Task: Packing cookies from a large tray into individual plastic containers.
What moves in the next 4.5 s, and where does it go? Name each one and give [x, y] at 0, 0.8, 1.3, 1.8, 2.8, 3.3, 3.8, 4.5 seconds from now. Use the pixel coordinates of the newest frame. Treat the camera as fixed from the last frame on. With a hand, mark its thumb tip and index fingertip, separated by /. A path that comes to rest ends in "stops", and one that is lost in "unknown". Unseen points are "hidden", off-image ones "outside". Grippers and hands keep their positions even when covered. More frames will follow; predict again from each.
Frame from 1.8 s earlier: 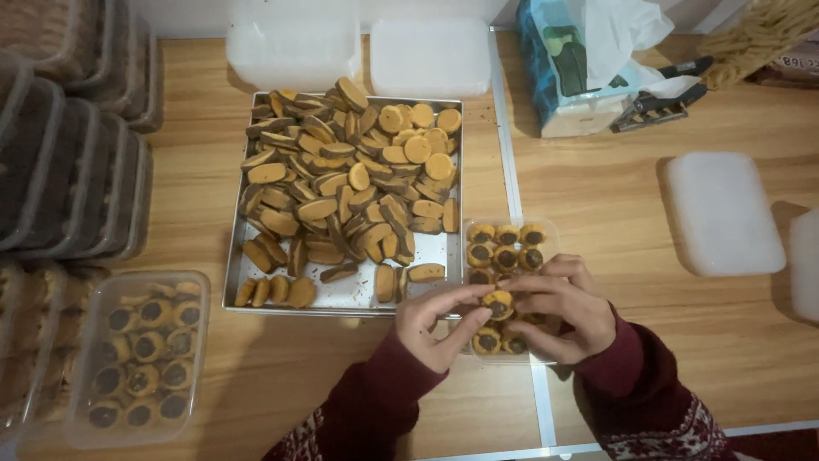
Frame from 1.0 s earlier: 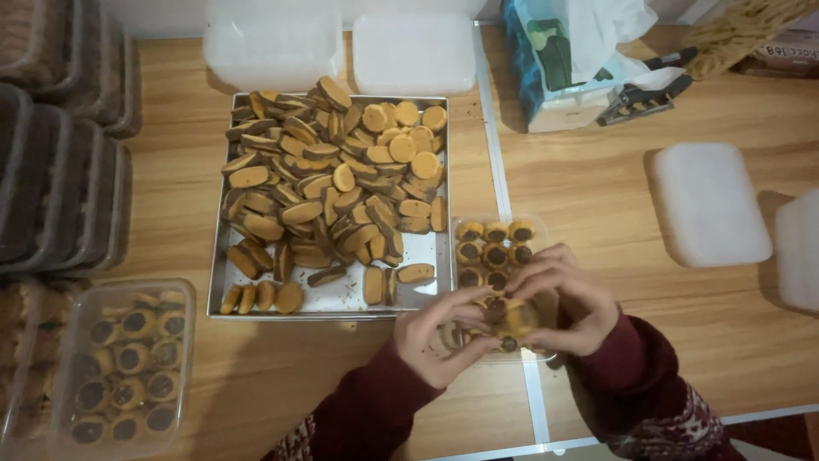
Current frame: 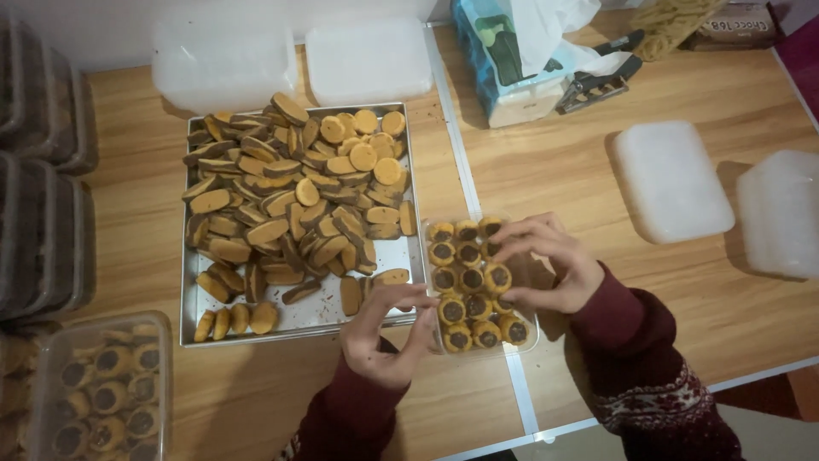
round chocolate-topped cookie: [498, 278] [500, 299] stops
round chocolate-topped cookie: [205, 325] [205, 325] [205, 325] [205, 325] [205, 325] [199, 332] [195, 334] [430, 259]
left hand: [428, 310]/[428, 299] [433, 313]/[432, 297] [419, 307]/[419, 296] [374, 288]/[375, 278] [215, 327]/[200, 325] [214, 322]/[204, 326] [211, 317]/[199, 321] [426, 260]/[417, 256]
right hand: [503, 301]/[498, 264] [490, 329]/[473, 297] [489, 319]/[476, 298] [501, 284]/[487, 249] [551, 220]/[549, 214] [550, 218]/[548, 212] [553, 217]/[551, 212] [509, 263]/[518, 226]

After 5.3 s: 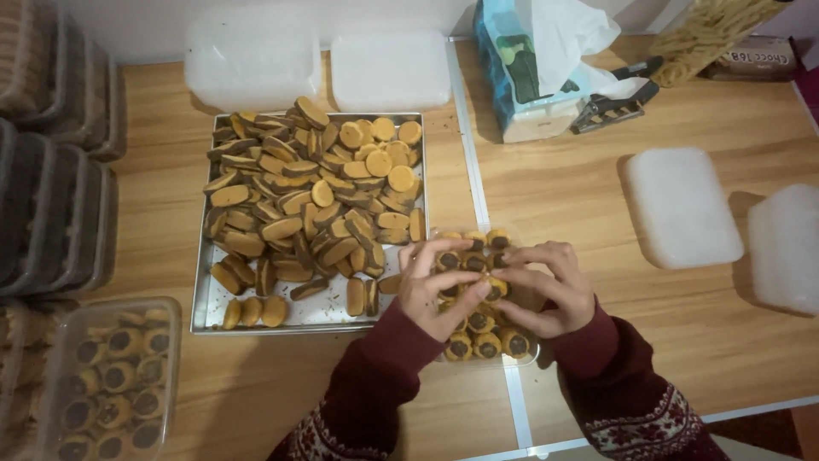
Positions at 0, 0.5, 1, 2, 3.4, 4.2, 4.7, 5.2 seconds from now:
round chocolate-topped cookie: [493, 287] [496, 285] [503, 290] [495, 291] [513, 302] [501, 291] stops
right hand: [491, 301]/[495, 274] [492, 298]/[500, 270] [505, 300]/[500, 281] [501, 320]/[501, 278] [521, 297]/[514, 296] [508, 318]/[513, 308] [511, 312]/[508, 302] [557, 252]/[527, 239]

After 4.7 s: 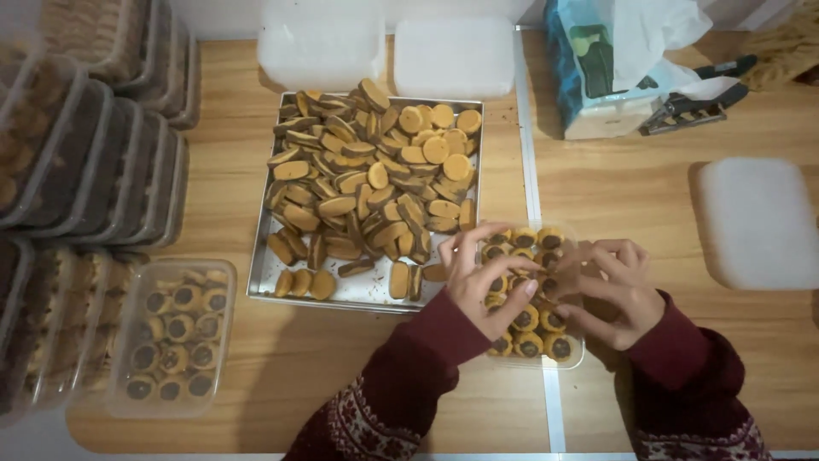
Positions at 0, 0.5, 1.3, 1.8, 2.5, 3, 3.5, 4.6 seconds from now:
round chocolate-topped cookie: [284, 283] [284, 283] [284, 283] [281, 285] [272, 252] [486, 257] [522, 288] [540, 276]
left hand: [535, 285]/[530, 275] [532, 288]/[535, 279] [329, 261]/[312, 248] [296, 281]/[268, 265] [291, 258]/[264, 237] [475, 256]/[459, 231] [514, 283]/[501, 260] [520, 308]/[519, 282]
right hand: [559, 312]/[557, 303] [614, 256]/[584, 240] [624, 247]/[598, 236] [624, 244]/[600, 237] [622, 244]/[603, 235] [566, 282]/[572, 247] [524, 300]/[527, 277] [547, 274]/[537, 269]

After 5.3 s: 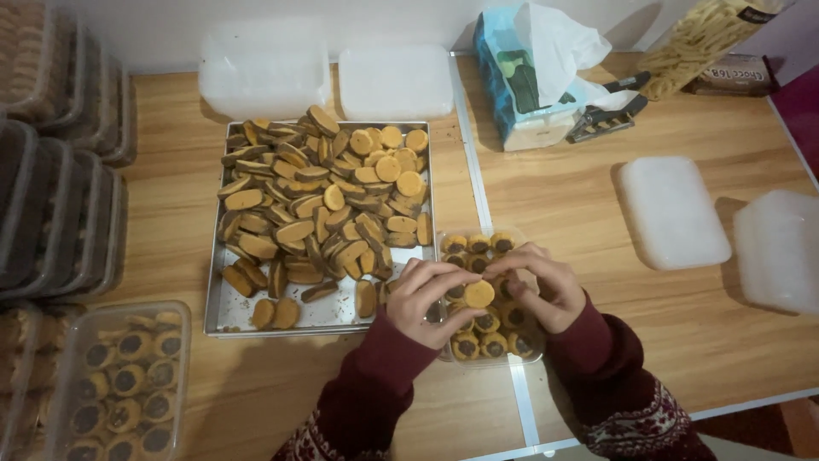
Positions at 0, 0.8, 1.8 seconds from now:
right hand: [506, 281]/[486, 268] [486, 304]/[482, 291] [481, 308]/[490, 283]

